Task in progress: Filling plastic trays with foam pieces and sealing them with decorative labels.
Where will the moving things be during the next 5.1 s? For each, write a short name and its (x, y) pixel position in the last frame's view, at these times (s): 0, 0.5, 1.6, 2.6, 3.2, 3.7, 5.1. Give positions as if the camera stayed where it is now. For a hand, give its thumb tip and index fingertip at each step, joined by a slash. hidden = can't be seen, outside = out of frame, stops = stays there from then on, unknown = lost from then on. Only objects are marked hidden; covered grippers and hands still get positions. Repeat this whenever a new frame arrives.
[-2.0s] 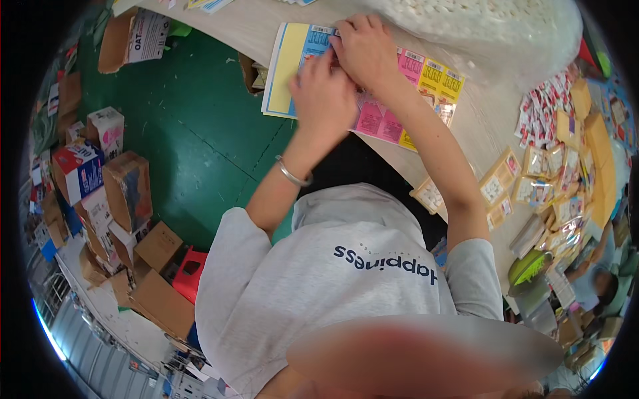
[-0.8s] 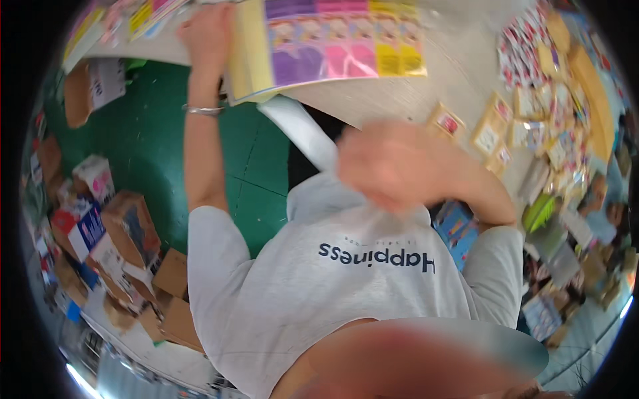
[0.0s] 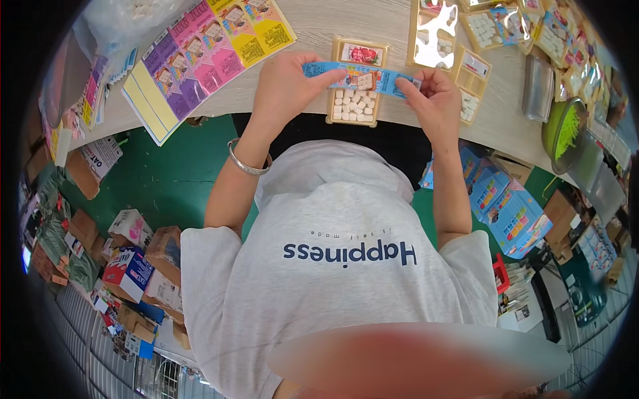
blue label strip: (359, 79) (343, 109) (347, 112) hidden hidden hidden hidden
purple label strip: (166, 78) (166, 78) (166, 78) (166, 78) (166, 78) (166, 78) (327, 167)
yellow tray of foam pieces: (356, 83) (341, 112) (367, 110) (385, 141) (423, 68) (443, 26) (443, 26)
yellow tray of foam pieces: (435, 32) (435, 32) (435, 32) (435, 32) (383, 44) (303, 39) (303, 39)
sheet of colorful labels: (205, 58) (205, 58) (205, 58) (205, 58) (205, 58) (209, 53) (223, 50)
left hand: (343, 75)/(327, 76) (322, 114)/(302, 120) (332, 120)/(325, 100) (364, 140)/(377, 103) (387, 64)/(373, 14) (148, 63)/(140, 58) (153, 53)/(142, 45)
right hand: (398, 80)/(410, 82) (367, 103)/(386, 93) (384, 123)/(378, 98) (408, 127)/(409, 109) outside (157, 56)/(151, 50) (344, 138)/(356, 130)

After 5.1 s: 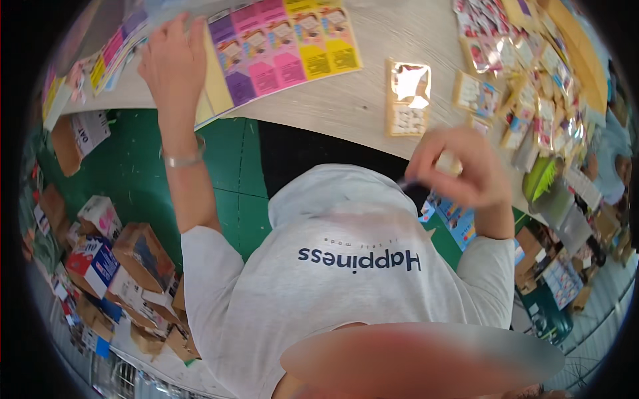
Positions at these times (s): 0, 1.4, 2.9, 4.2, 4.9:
purple label strip: (384, 198) (365, 138) (408, 167) hidden hidden
yellow tray of foam pieces: (477, 96) (477, 96) (477, 96) (472, 91) (572, 86)
yellow tray of foam pieces: (408, 98) (366, 143) (415, 179) (494, 58) (494, 58)
yellow tray of foam pieces: (480, 127) (480, 127) (480, 127) (380, 114) (407, 99)
sheet of colorful labels: (275, 55) (286, 62) stops
left hand: (210, 29)/(199, 15) (354, 147)/(343, 143) (397, 182)/(406, 171) (392, 159)/(415, 123) (416, 140)/(437, 106)
right hand: (420, 180)/(431, 176) (393, 132)/(411, 124) (419, 190)/(426, 175) (452, 102)/(450, 80) (551, 70)/(577, 74)

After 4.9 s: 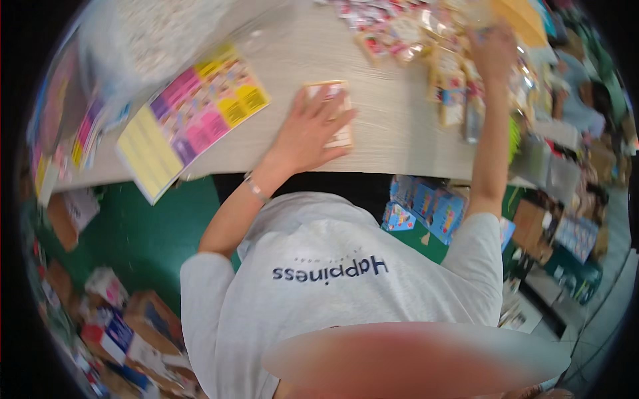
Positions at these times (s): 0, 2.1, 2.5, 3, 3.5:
purple label strip: (173, 130) (339, 116) (332, 111) (310, 160) (302, 168)
yellow tray of foam pieces: (329, 116) (332, 115) (332, 115) (311, 160) (303, 172)
left hand: (345, 150)/(352, 111) (319, 117)/(312, 116) (318, 108)/(302, 111) (291, 178)/(281, 180) (293, 176)/(294, 173)
right hand: (462, 27)/(490, 15) (374, 110)/(387, 106) (360, 102)/(372, 100) (327, 146)/(346, 134) (324, 151)/(335, 142)

